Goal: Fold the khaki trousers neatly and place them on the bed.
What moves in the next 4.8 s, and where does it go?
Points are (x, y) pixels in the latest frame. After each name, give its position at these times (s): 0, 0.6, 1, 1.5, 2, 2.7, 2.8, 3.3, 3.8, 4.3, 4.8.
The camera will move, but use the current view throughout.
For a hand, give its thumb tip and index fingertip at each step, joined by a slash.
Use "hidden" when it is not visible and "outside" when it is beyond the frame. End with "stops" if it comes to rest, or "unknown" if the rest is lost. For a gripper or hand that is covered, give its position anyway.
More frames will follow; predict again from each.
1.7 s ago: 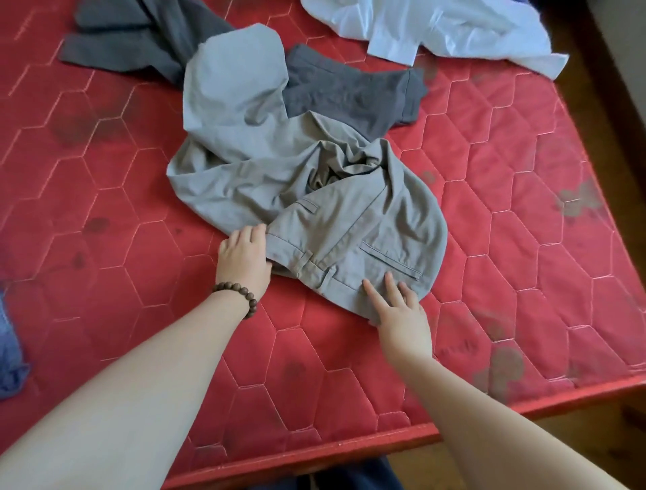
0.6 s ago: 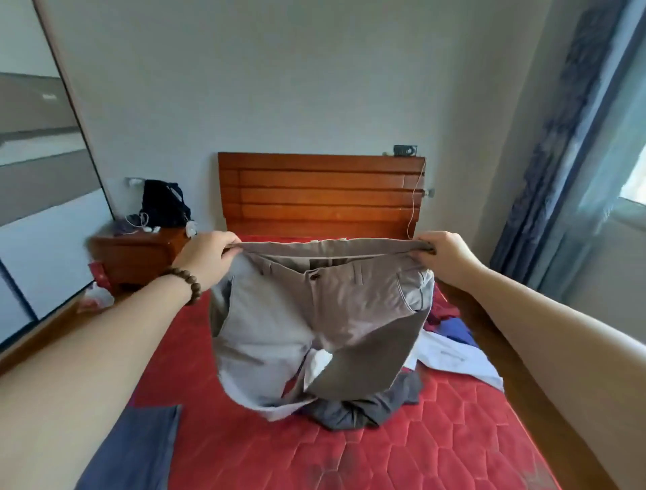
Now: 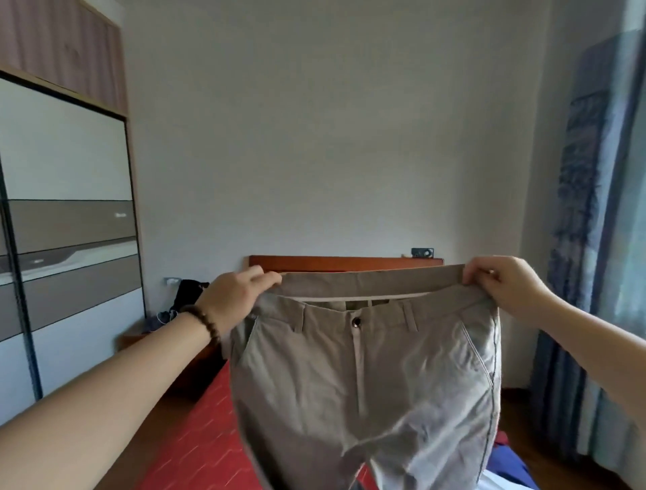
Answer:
khaki trousers: (363, 389) (367, 380) (374, 370) (384, 340) (391, 378) (381, 410) (379, 396) (326, 388) outside hidden hidden
left hand: (266, 287)/(275, 282) (287, 319)/(289, 292) (290, 304)/(276, 289) (288, 224)/(266, 237) (355, 251)/(354, 281) (354, 255)/(328, 254) (348, 237)/(327, 231) (291, 280)/(298, 271) (227, 262)/(236, 258) outside (66, 437)/(84, 424)
right hand: (472, 275)/(465, 280) (471, 294)/(487, 290) (478, 269)/(491, 267) (513, 221)/(515, 227) (415, 260)/(409, 271) (452, 287)/(453, 250) (428, 290)/(419, 280) (381, 263)/(391, 261) (360, 332)/(370, 318) outside/(426, 471) outside

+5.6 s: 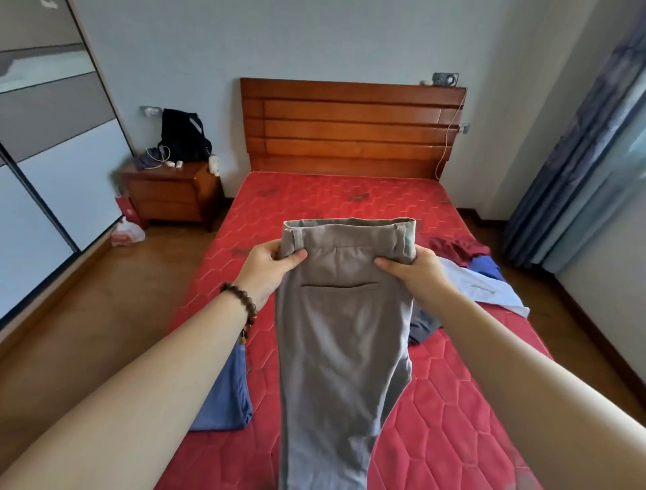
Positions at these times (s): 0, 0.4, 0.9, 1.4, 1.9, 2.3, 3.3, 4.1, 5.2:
khaki trousers: (341, 369) (348, 336) (322, 339) (316, 313) (314, 336) (313, 335) (313, 375) stops
left hand: (304, 252)/(308, 249) (307, 258)/(308, 255) (295, 281)/(292, 282) (288, 261)/(284, 267) (295, 300)/(287, 291) (308, 327)/(303, 316) (310, 421)/(301, 404) (284, 373)/(280, 371) (284, 383)/(279, 390)
right hand: (373, 262)/(378, 254) (361, 266)/(366, 260) (337, 284)/(343, 282) (330, 258)/(340, 263) (324, 299)/(330, 286) (313, 326)/(315, 314) (318, 428)/(320, 410) (342, 384)/(353, 365) (336, 383)/(343, 390)

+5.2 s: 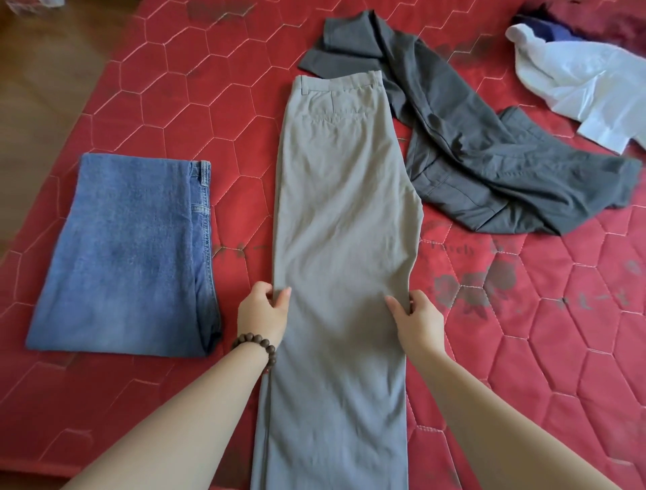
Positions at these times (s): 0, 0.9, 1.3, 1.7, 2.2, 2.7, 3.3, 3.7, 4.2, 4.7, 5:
khaki trousers: (341, 278) (334, 317) (331, 334) (330, 347) (332, 339) (330, 330) (325, 343) (326, 368) (330, 342) (329, 333) (331, 312)
left hand: (285, 285)/(276, 295) (263, 471)/outside outside outside outside outside outside outside outside (307, 457)/(314, 413) (315, 452)/(304, 403)
right hand: (389, 295)/(399, 308) (368, 484)/outside outside outside outside outside outside outside outside (321, 463)/(323, 419) (339, 448)/(346, 414)

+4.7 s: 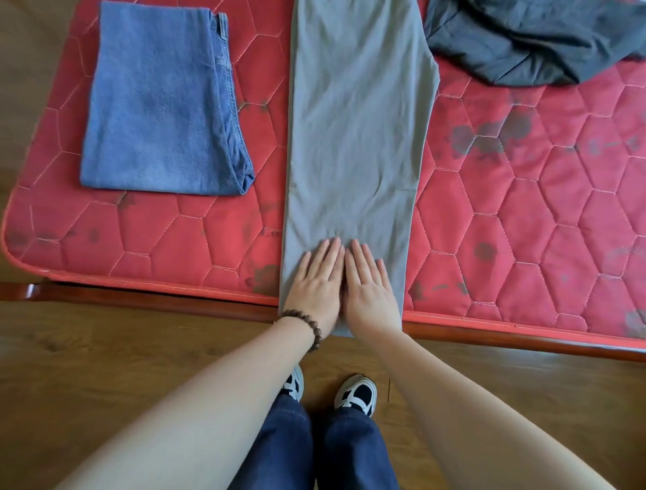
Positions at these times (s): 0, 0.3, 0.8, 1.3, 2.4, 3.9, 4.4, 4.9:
khaki trousers: (355, 152) (355, 144) (357, 144) (359, 124) (361, 72) (355, 140) (355, 143) (355, 150)
left hand: (335, 274)/(340, 240) (342, 268)/(330, 234) (336, 150)/(309, 115) (352, 39)/(348, 5) (346, 38)/(333, 7) (322, 222)/(311, 192) (302, 294)/(288, 259) (269, 335)/(259, 310)
right hand: (348, 277)/(349, 244) (363, 268)/(368, 246) (354, 154)/(360, 125) (357, 38)/(357, 13) (348, 9)/outside (367, 226)/(381, 198) (356, 294)/(369, 262) (373, 321)/(388, 292)

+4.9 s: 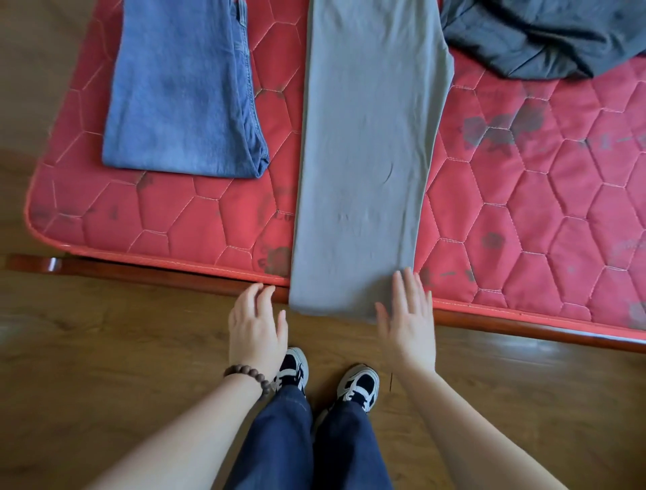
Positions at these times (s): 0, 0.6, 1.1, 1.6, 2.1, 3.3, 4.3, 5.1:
khaki trousers: (369, 136) (367, 147) (370, 143) (375, 114) (371, 108) (372, 104) (370, 108) (371, 80)
left hand: (281, 314)/(271, 289) (303, 323)/(290, 316) (300, 342)/(285, 303) (283, 292)/(310, 283) (304, 200)/(295, 201) (318, 139)/(309, 116) (322, 110)/(308, 117) (310, 185)/(297, 193)
right hand: (381, 303)/(397, 276) (377, 324)/(379, 322) (397, 365)/(399, 337) (436, 326)/(418, 314) (398, 205)/(400, 214) (411, 158)/(419, 134) (405, 131)/(406, 149) (403, 207)/(416, 220)

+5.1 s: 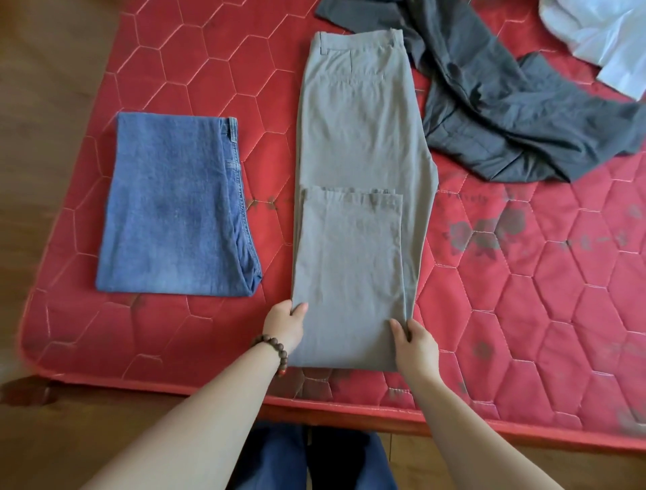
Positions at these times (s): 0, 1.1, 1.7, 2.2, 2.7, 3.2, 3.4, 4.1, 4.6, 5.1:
khaki trousers: (358, 202) (358, 219) (359, 213) (358, 213) (360, 213) (357, 215) (359, 215) (358, 216) (357, 210) (356, 209)
left hand: (302, 302)/(290, 318) (344, 339)/(348, 308) (331, 336)/(319, 291) (336, 256)/(339, 231) (320, 239)/(333, 219) (278, 265)/(326, 241) (279, 262)/(327, 239) (311, 242)/(310, 251) (302, 197)/(300, 211) (299, 188)/(296, 213)
right hand: (394, 321)/(407, 342) (348, 339)/(348, 310) (359, 335)/(371, 299) (345, 255)/(349, 228) (380, 241)/(382, 212) (414, 276)/(372, 253) (417, 277)/(374, 254) (402, 244)/(406, 263) (403, 211)/(399, 210) (405, 196)/(409, 210)

